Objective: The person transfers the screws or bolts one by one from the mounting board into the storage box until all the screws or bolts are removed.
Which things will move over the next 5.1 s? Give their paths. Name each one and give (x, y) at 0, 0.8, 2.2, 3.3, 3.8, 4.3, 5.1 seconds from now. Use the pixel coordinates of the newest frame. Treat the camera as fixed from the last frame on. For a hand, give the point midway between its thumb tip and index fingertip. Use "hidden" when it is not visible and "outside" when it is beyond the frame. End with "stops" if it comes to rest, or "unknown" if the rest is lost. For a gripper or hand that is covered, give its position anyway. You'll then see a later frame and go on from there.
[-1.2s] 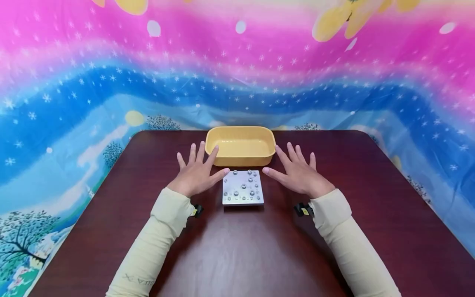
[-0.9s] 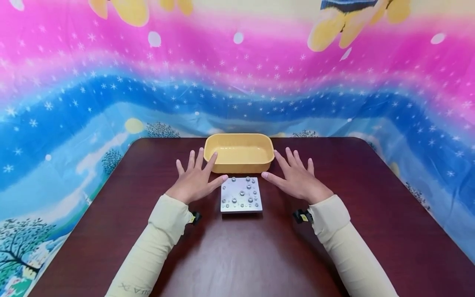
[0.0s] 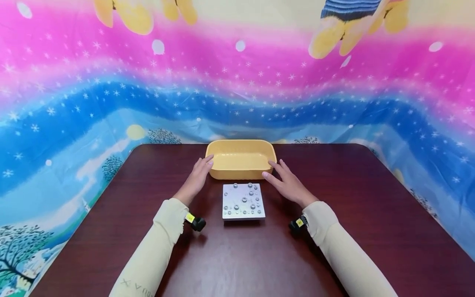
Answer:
yellow plastic storage box: (240, 159) (241, 159) (242, 165) (244, 170) stops
left hand: (215, 158) (219, 172) (220, 180) (213, 182) stops
right hand: (269, 167) (268, 173) (273, 182) (275, 189) (265, 201) (263, 207) (263, 208)

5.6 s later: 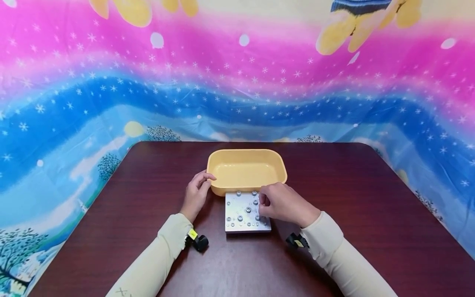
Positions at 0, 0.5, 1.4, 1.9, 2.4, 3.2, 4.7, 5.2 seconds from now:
small metal bolt: (263, 206) (262, 200) (260, 172) (256, 172) (257, 172) (253, 166) stops
left hand: (214, 180) (214, 180) (216, 171) stops
right hand: (266, 208) (266, 202) (265, 172) (259, 171) (259, 171) (258, 168) (266, 193) (264, 193)

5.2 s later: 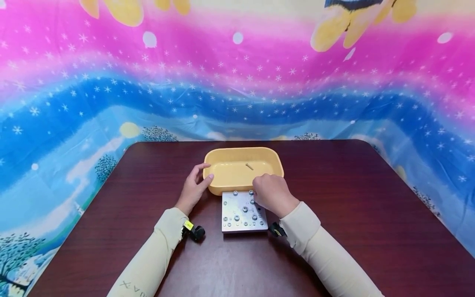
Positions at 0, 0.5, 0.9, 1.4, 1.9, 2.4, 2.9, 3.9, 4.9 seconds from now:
small metal bolt: (257, 196) (257, 196) (257, 194) (257, 191) (256, 189) (255, 187) (253, 177) (253, 177) (248, 169)
right hand: (260, 193) (260, 194) (262, 195) (260, 193) (259, 190) (258, 188) (257, 177) (255, 176) (255, 171)

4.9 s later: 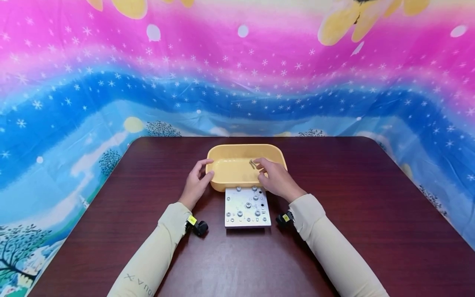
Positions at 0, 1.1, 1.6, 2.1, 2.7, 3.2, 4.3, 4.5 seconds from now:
right hand: (259, 168) (261, 171) (260, 195) (268, 209) (269, 222) (269, 223) (271, 217) (271, 215)

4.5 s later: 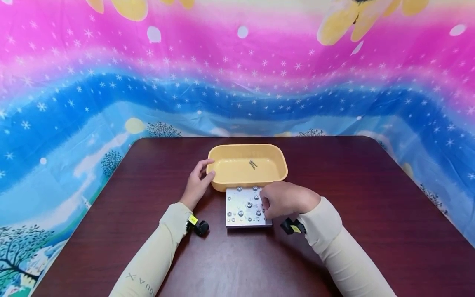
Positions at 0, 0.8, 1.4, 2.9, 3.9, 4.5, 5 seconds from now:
small metal bolt: (266, 215) (265, 214) (262, 206) (258, 168) (256, 171) (246, 164) (246, 164)
right hand: (272, 214) (270, 214) (268, 206) (261, 168) stops

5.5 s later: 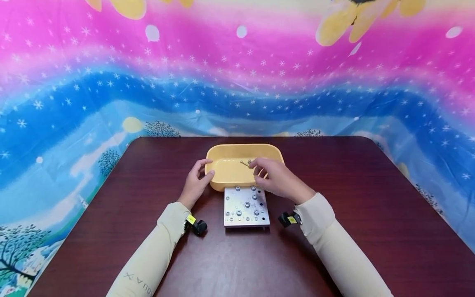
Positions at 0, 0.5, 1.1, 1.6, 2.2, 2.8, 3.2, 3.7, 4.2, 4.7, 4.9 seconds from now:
right hand: (255, 174) (252, 199) (251, 205) (250, 206) (251, 205) (251, 206) (251, 207) (250, 206) (252, 205) stops

